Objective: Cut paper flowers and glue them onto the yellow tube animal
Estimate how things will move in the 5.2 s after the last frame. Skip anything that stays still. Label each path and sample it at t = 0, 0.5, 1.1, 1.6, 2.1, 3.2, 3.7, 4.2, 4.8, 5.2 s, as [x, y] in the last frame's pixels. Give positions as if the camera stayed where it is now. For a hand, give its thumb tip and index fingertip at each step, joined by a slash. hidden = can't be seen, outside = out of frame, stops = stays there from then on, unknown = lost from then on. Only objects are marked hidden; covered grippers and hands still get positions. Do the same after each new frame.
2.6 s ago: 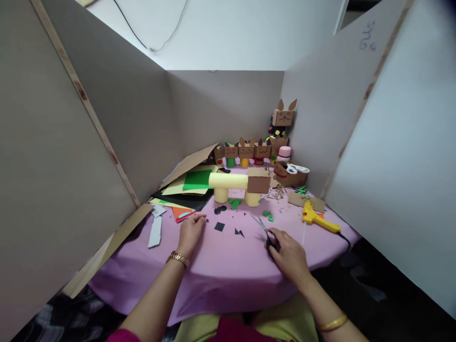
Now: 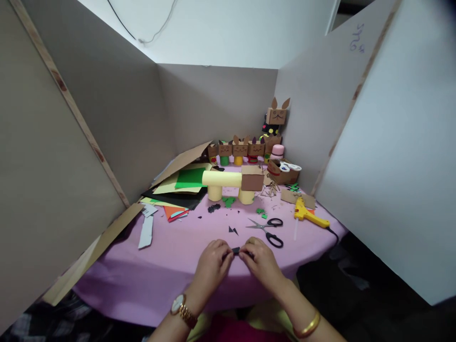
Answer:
left hand: [232, 253]/[234, 259] [231, 250]/[232, 253] [232, 248]/[235, 250] [234, 246]/[238, 245] [237, 250]/[239, 246] [236, 248]/[241, 248] [237, 249]/[242, 251] [235, 248]/[239, 249] [236, 250]/[239, 256] [239, 245]/[241, 250]
right hand: [241, 252]/[239, 256] [241, 246]/[239, 251] [241, 247]/[239, 249] [242, 246]/[239, 243] [242, 245]/[241, 248] [242, 244]/[244, 249] [242, 246]/[241, 246] [243, 245]/[244, 249] stops

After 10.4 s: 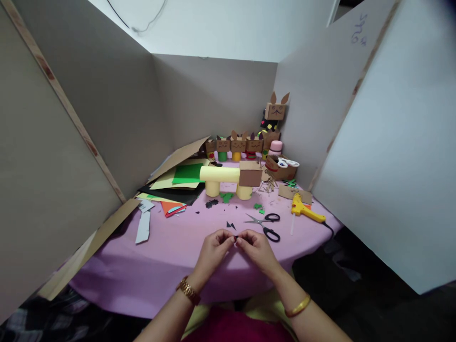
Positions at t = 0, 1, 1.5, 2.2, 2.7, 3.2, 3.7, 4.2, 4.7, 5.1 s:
black paper square: [236, 238] [236, 239] [236, 239] [237, 242] [235, 239] [238, 238] [237, 239] [239, 239] [241, 239] [245, 234]
right hand: [237, 240]/[236, 244] [238, 236]/[238, 243] [238, 238]/[238, 245] [238, 241]/[241, 243] [237, 242]/[238, 248] [240, 238]/[242, 244] [240, 238]/[241, 245] [241, 239]/[243, 244] [243, 239]/[244, 245] [246, 235]/[248, 243]

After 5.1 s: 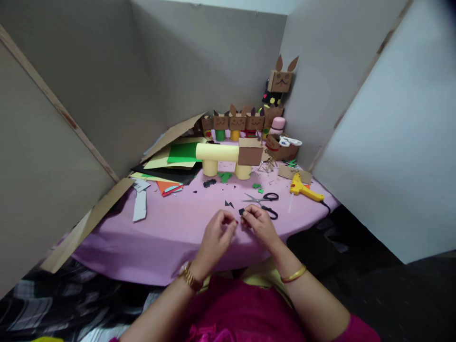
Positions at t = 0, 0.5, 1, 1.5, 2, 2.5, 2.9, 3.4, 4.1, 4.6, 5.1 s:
right hand: [242, 214]/[244, 221] [237, 217]/[240, 223] [237, 216]/[240, 223] [237, 216]/[239, 223] [237, 212]/[240, 222] [238, 213]/[239, 223] [237, 214]/[239, 224] [235, 218]/[233, 212] [235, 218]/[230, 215] [235, 217]/[233, 213] [235, 218]/[238, 223]

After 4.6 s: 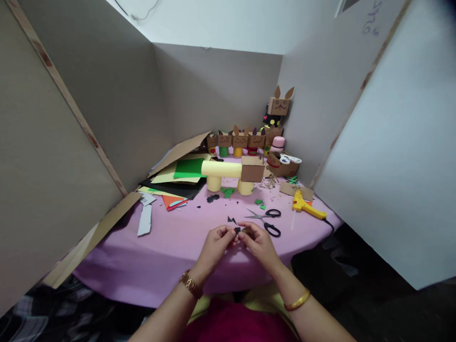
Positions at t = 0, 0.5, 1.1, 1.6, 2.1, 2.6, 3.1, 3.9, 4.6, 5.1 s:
right hand: [239, 233]/[237, 229] [240, 234]/[242, 239] stops

